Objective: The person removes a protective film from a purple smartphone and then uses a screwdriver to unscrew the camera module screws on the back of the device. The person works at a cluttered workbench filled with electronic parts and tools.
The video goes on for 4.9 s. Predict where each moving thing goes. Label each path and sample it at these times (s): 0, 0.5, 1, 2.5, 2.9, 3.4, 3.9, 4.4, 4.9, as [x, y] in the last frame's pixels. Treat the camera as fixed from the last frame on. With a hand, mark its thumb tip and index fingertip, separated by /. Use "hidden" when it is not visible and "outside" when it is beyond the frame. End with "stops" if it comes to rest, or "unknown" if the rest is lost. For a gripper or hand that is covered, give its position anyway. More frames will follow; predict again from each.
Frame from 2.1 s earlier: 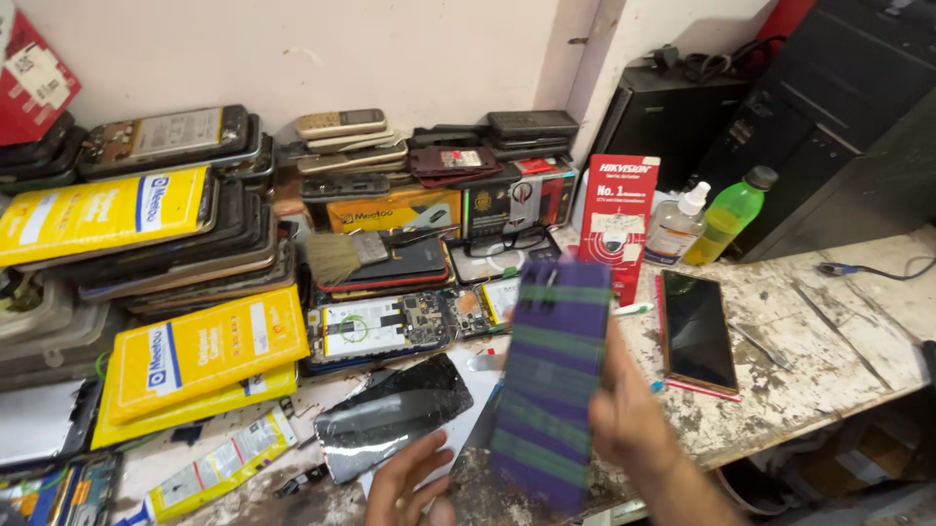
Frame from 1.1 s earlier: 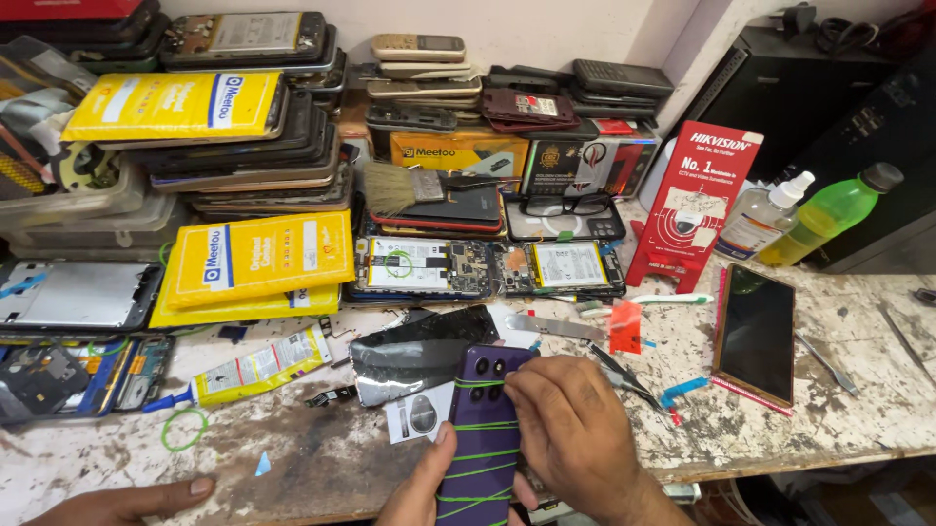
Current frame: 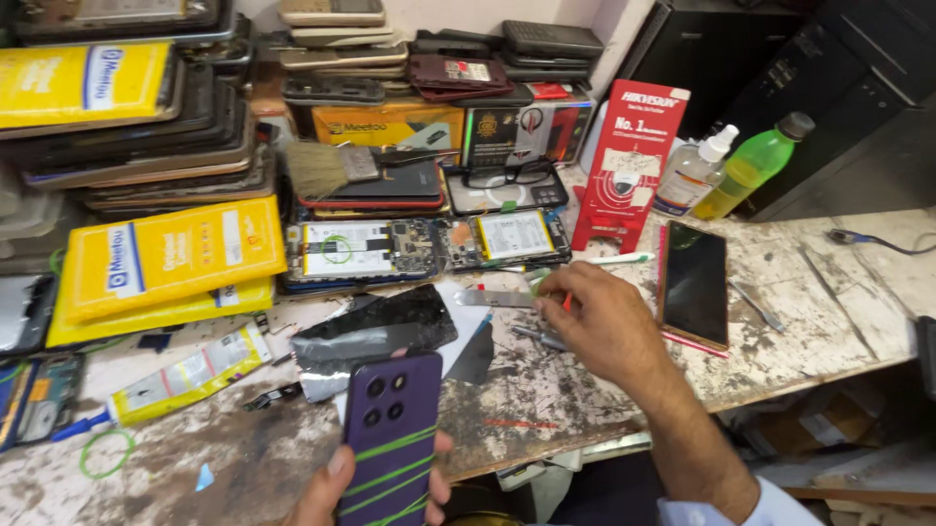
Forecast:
purple smartphone: [390, 446] [398, 418] [378, 408] [395, 408] [401, 403] [358, 380] [342, 385] [388, 395] [380, 404]
purple phone back cover: [390, 446] [401, 417] hidden hidden hidden hidden hidden hidden hidden
green rubber band: [538, 281] [522, 309] stops
green rubber band: hidden hidden hidden [402, 461] [399, 470] [434, 416] [432, 390] stops
green rubber band: hidden hidden hidden hidden hidden [343, 371] [342, 393] [385, 420] [405, 468]
green rubber band: hidden hidden hidden hidden hidden [335, 345] [327, 359] [391, 372] [365, 362]
left hand: [342, 451]/[407, 395] [344, 384]/[413, 357] [271, 407]/[371, 342] [322, 369]/[424, 367] [333, 351]/[432, 353] [253, 350]/[364, 321] [234, 366]/[355, 312] [324, 363]/[404, 342] [287, 350]/[409, 348]
right hand: [542, 302]/[551, 289] [481, 437]/[480, 388] [468, 446]/[455, 395] [440, 470]/[415, 425] [440, 492]/[434, 467] [456, 472]/[489, 471] [455, 384]/[452, 355] [414, 444]/[403, 420] outside

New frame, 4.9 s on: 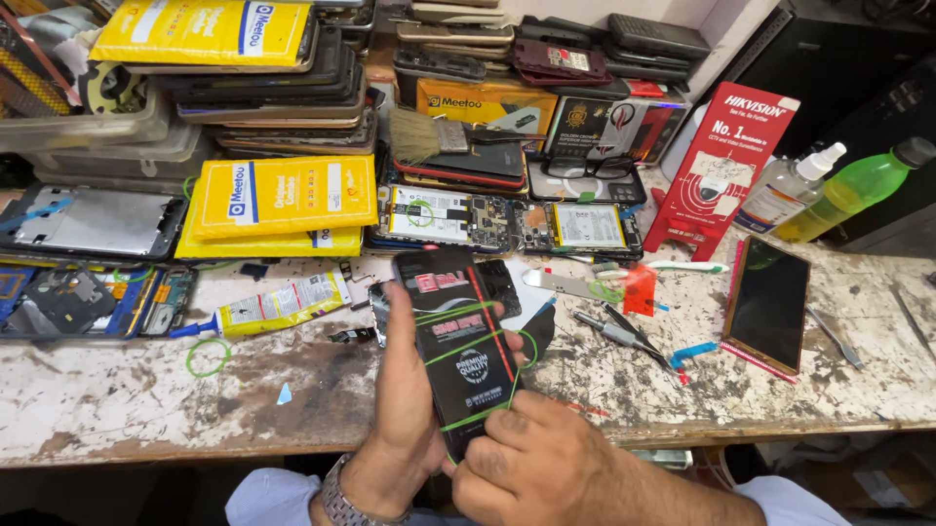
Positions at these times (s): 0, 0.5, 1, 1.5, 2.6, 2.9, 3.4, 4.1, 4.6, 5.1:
purple smartphone: [459, 354] [385, 320] [468, 363] [468, 352] [383, 323] [413, 318] [431, 311] [441, 299] [435, 285] [447, 276]
green rubber band: [475, 416] [522, 343] [538, 340] [554, 337] stops
green rubber band: [450, 313] [370, 293] [451, 349] hidden hidden hidden hidden hidden hidden hidden
left hand: [384, 289]/[491, 308] [288, 293]/[393, 254] [400, 330]/[482, 311] [421, 304]/[496, 316] [284, 308]/[360, 254] [334, 294]/[412, 257] [359, 283]/[443, 275] [371, 273]/[452, 265] [363, 256]/[447, 250] [373, 246]/[457, 240]
right hand: [473, 482]/[491, 481] [515, 373]/[521, 358] [484, 366]/[472, 331] [465, 493]/[495, 445] [523, 353]/[549, 343] [458, 455]/[470, 399] [424, 425]/[481, 404] [435, 420]/[489, 388] [433, 411]/[472, 373] [492, 377]/[502, 358]

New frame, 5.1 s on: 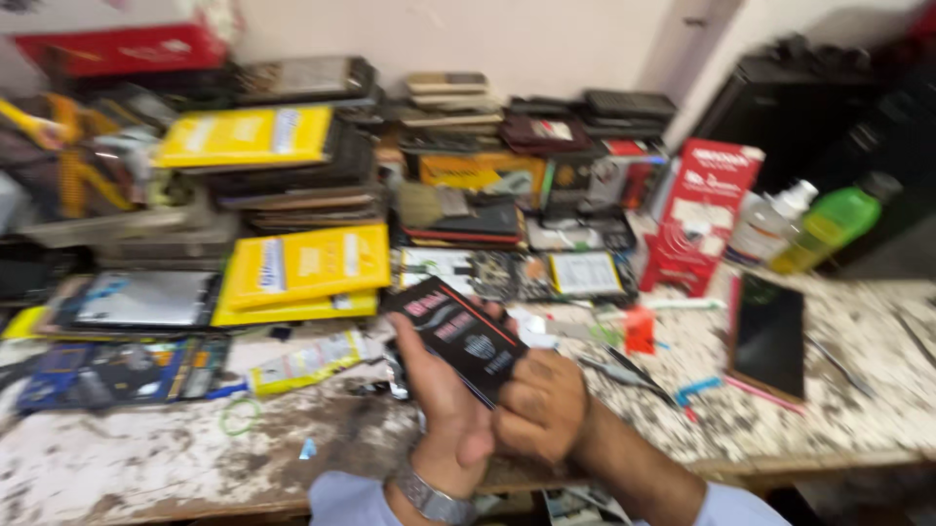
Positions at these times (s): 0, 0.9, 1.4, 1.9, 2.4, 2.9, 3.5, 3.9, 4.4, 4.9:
purple smartphone: [458, 340] [488, 358] [499, 454] [513, 466] [514, 470] [517, 481] [511, 478] [498, 456] [482, 437] [405, 438]
purple phone back cover: hidden hidden hidden hidden hidden hidden hidden hidden [484, 437] [405, 438]
left hand: [391, 318]/[464, 308] [482, 356]/[454, 309] [505, 474]/[517, 384] [514, 508]/[545, 420] [508, 514]/[535, 430] [522, 522]/[545, 437] [520, 491]/[524, 410] [499, 460]/[498, 381] [480, 431]/[488, 372] [365, 415]/[420, 370]
right hand: [504, 432]/[510, 413] [539, 446]/[536, 392] [545, 399]/[534, 380] [537, 394]/[524, 382] [540, 401]/[521, 389] [544, 405]/[526, 396] [570, 397]/[560, 389] [627, 429]/[624, 409] [647, 382]/[648, 370] [751, 361]/[753, 346]

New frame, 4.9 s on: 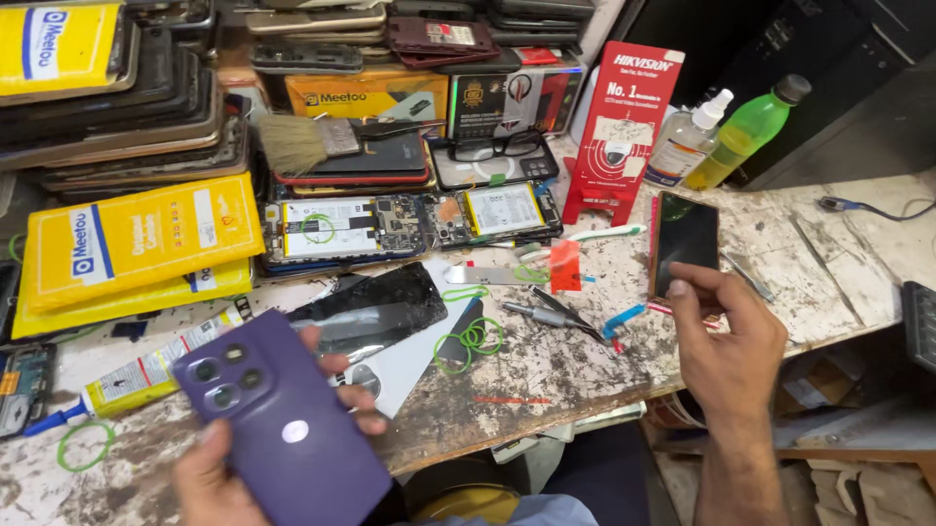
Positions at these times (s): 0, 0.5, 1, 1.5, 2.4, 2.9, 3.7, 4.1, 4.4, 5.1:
purple smartphone: [285, 427] [345, 393] [332, 398] [325, 400] [333, 402] [340, 409] [346, 415] [350, 417] stops
purple phone back cover: [285, 427] [316, 415] [314, 403] [313, 404] [322, 409] [332, 417] [331, 426] [327, 432] [350, 442] [327, 461]
flat metal pry tool: [494, 275] [456, 278] [480, 398] [476, 417] [476, 412] [460, 434] hidden hidden hidden hidden
left hand: [218, 416]/[301, 337] [290, 376]/[359, 303] [268, 393]/[334, 312] [265, 405]/[325, 316] [275, 406]/[345, 320] [279, 403]/[359, 323] [293, 414]/[366, 329] [298, 412]/[370, 332] [307, 415]/[324, 324] [296, 411]/[365, 331]
right hand: [663, 284]/[665, 268] [454, 287]/[457, 268] [473, 397]/[472, 380] [458, 422]/[457, 403] [451, 415]/[456, 413] [445, 434]/[448, 436] [431, 477]/[453, 452] [444, 477]/[465, 460] [432, 432]/[429, 443] [414, 465]/[416, 445]

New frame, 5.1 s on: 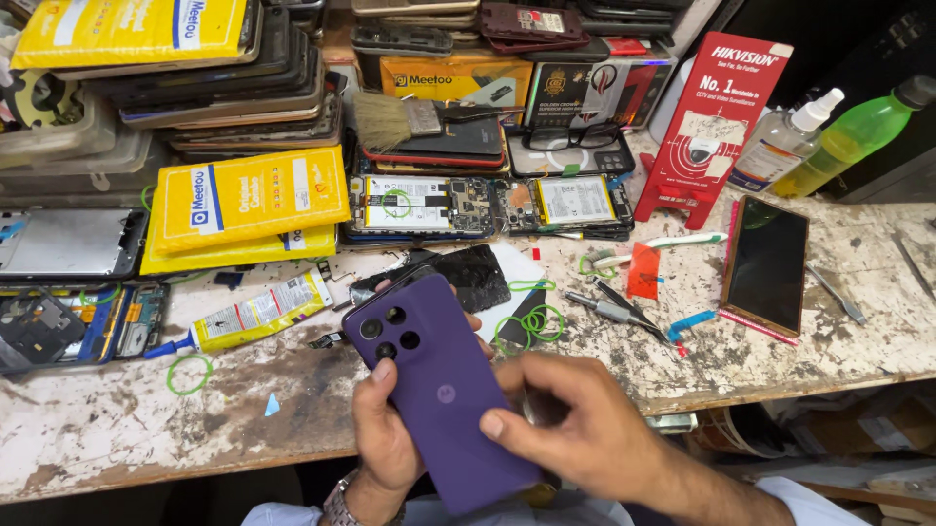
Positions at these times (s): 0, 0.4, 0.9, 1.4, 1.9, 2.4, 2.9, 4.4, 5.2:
purple smartphone: [431, 380] [434, 366] [400, 359] [388, 365] [367, 364] [372, 371] [468, 364] [497, 378] [479, 392]
purple phone back cover: [446, 393] [409, 424] [526, 346] [530, 354] stops
silver precision screwdriver: [613, 311] [613, 311] [613, 311] [613, 311] [613, 311] [629, 298] [626, 297] [575, 306] [567, 312]
left hand: [385, 361]/[446, 298] [338, 361]/[444, 291] [304, 338]/[408, 279] [284, 358]/[397, 284] [269, 359]/[372, 293] [267, 361]/[374, 296] [381, 319]/[490, 294] [434, 322]/[538, 332] [419, 339]/[519, 348]
right hand: [491, 425]/[492, 408] [449, 497]/[459, 475] [585, 350]/[583, 338] [531, 326]/[537, 301] [735, 255]/[743, 237] [649, 310]/[647, 295] [618, 312]/[637, 284] [579, 312]/[609, 296] [570, 321]/[573, 284]

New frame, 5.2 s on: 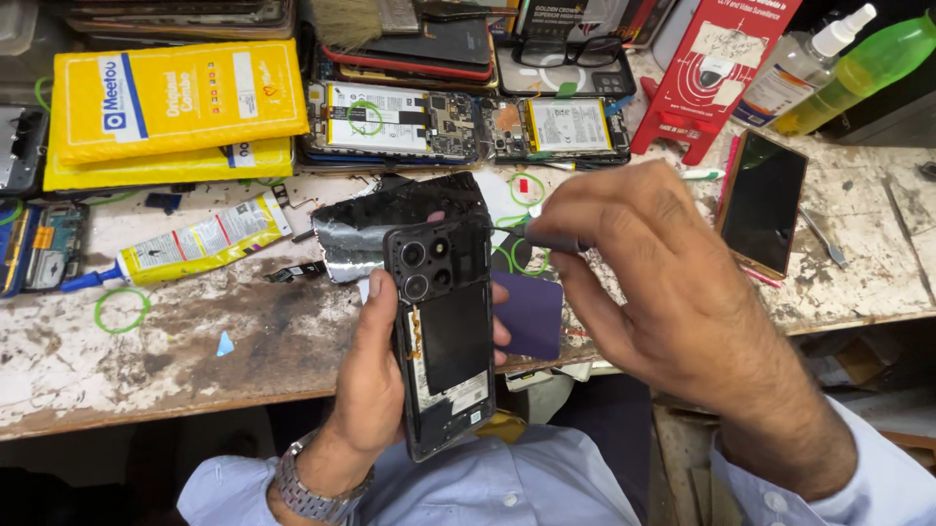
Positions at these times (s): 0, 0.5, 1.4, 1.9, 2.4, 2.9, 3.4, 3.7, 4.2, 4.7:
purple smartphone: [442, 333] [414, 382] [427, 376] [422, 375] [290, 394] [321, 404] [451, 381] [455, 358] [451, 362] [444, 365]
purple phone back cover: [526, 314] [526, 314] [526, 314] [526, 314] [463, 309] [503, 251] [516, 287] [530, 287] [527, 280] [527, 280]
silver precision screwdriver: [553, 240] [514, 269] [562, 287] [597, 297] [620, 285] [639, 275] [593, 266] [600, 265] [593, 259] [570, 360]
left hand: [371, 273]/[488, 285] [340, 315]/[460, 325] [337, 308]/[454, 276] [325, 307]/[430, 263] [151, 356]/[281, 273] [186, 358]/[325, 285] [388, 298]/[488, 317] [408, 275]/[491, 314] [398, 268]/[498, 294] [383, 277]/[470, 292]
right hand: [551, 253]/[559, 206] [507, 289]/[508, 237] [552, 301]/[567, 278] [594, 305]/[606, 274] [528, 385]/[526, 311] [592, 264]/[591, 256] [558, 268]/[557, 254] [563, 267]/[562, 250] [563, 260]/[568, 242] [481, 362]/[444, 289]

